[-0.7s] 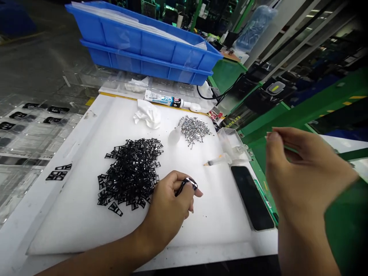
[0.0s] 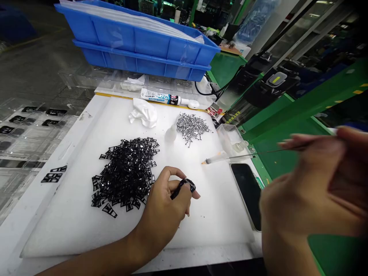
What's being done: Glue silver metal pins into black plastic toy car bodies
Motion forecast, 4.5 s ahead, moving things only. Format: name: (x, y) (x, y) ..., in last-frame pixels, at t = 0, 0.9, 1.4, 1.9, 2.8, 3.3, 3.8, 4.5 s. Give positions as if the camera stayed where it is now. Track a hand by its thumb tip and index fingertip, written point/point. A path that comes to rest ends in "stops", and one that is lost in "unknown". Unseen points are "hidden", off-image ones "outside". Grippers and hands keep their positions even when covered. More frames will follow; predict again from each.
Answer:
black toy car body: (183, 187) (184, 186) (183, 186) (183, 186) (183, 185) (185, 188) (189, 190) (195, 190)
syringe with orange tip: (214, 159) (214, 159) (214, 159) (214, 159) (214, 159) (214, 159) (254, 152) (232, 166)
left hand: (193, 180)/(187, 181) (193, 181)/(186, 180) (190, 181)/(184, 180) (189, 180)/(184, 180) (190, 181)/(183, 181) (190, 179)/(188, 181) (190, 178)/(195, 168) (188, 179)/(193, 167)

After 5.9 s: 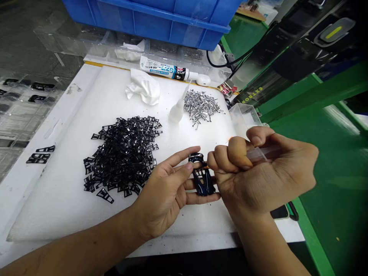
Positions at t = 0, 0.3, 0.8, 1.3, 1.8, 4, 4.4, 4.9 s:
syringe with orange tip: (254, 155) (258, 161) (261, 159) (263, 157) (254, 159) (229, 136) stops
small black plastic window frame: hidden hidden hidden hidden hidden (184, 162) (239, 177) (225, 181)
left hand: (196, 163)/(200, 147) (196, 162)/(202, 148) (195, 159)/(196, 145) (192, 159)/(198, 143) (193, 160)/(198, 142) outside (204, 166)/(207, 154) (198, 163)/(203, 149)
right hand: (275, 127)/(260, 145) (277, 135)/(266, 151) unknown

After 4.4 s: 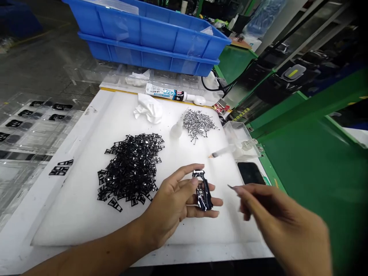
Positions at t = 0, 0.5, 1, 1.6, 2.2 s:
black toy car body: (202, 190) (200, 186) (200, 185) (212, 189) (230, 211)
small black plastic window frame: (232, 188) (218, 191) (201, 189) (212, 190) (229, 209)
left hand: (200, 178)/(204, 167) (196, 176)/(200, 163) (197, 178)/(201, 163) (207, 187)/(209, 173) (222, 214)/(230, 224)
right hand: (234, 195)/(235, 194) (231, 210)/(228, 201) (215, 206)/(205, 192) (227, 204)/(223, 191) (234, 216)/(245, 206)

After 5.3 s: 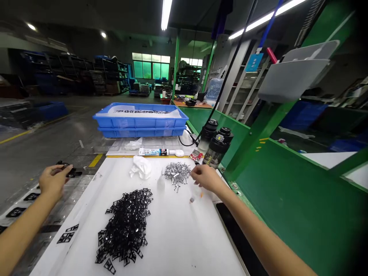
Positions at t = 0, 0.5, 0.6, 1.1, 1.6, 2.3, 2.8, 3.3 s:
white squeeze glue bottle: (161, 183) (161, 183) (161, 183) (161, 183) (161, 183) (161, 183) (213, 202) (191, 218)
black toy car body: (64, 168) (174, 238) (174, 225) (165, 230) (164, 237) (165, 239) (164, 228) (162, 228)
small silver metal pin: hidden hidden (193, 167) (163, 213) (161, 218) hidden hidden hidden
left hand: (71, 154)/(70, 152) (179, 234)/(173, 218) (178, 224)/(174, 209) (165, 213)/(169, 216) (161, 215)/(166, 223) (165, 218)/(170, 221) (167, 220)/(168, 227) (168, 219)/(170, 226)
right hand: (190, 171)/(193, 171) (187, 170)/(191, 169) (192, 166)/(195, 163) (167, 211)/(170, 211) (163, 212)/(166, 214) (157, 186)/(161, 176) (197, 190)/(209, 197) (178, 209)/(186, 219)

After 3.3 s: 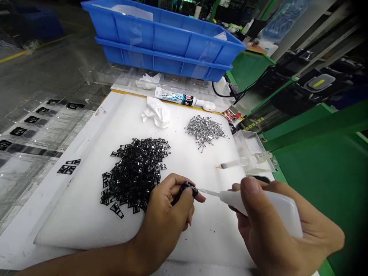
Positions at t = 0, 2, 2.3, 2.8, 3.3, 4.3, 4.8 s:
white squeeze glue bottle: (262, 207) (221, 152) (187, 140) stops
thin metal needle tool: hidden hidden hidden hidden (250, 176) (227, 184) hidden
left hand: (195, 184)/(196, 192) (193, 183)/(194, 192) (197, 189)/(195, 195) (199, 189)/(199, 200) (198, 187)/(195, 188) (196, 188)/(189, 185) (198, 188)/(188, 188)
right hand: (231, 184)/(247, 205) (229, 140)/(220, 136) (183, 144)/(186, 134) (281, 145)/(284, 138) (295, 175)/(332, 156) (243, 180)/(267, 167) (353, 141)/outside

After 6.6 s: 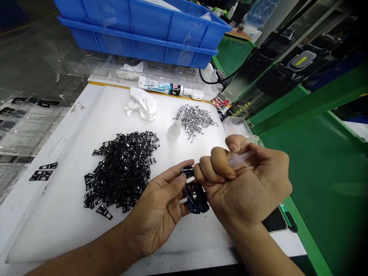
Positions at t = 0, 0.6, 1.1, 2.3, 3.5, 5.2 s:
black toy car body: (195, 190) (194, 190) (194, 189) (192, 184) (191, 184) hidden
syringe with orange tip: (239, 159) (240, 165) (241, 164) (278, 155) (243, 174) (220, 153)
right hand: (252, 143)/(238, 152) (256, 143)/(240, 156) (260, 142)/(241, 157) (298, 127)/(265, 138) (263, 147)/(243, 165) (172, 163)/(164, 159)

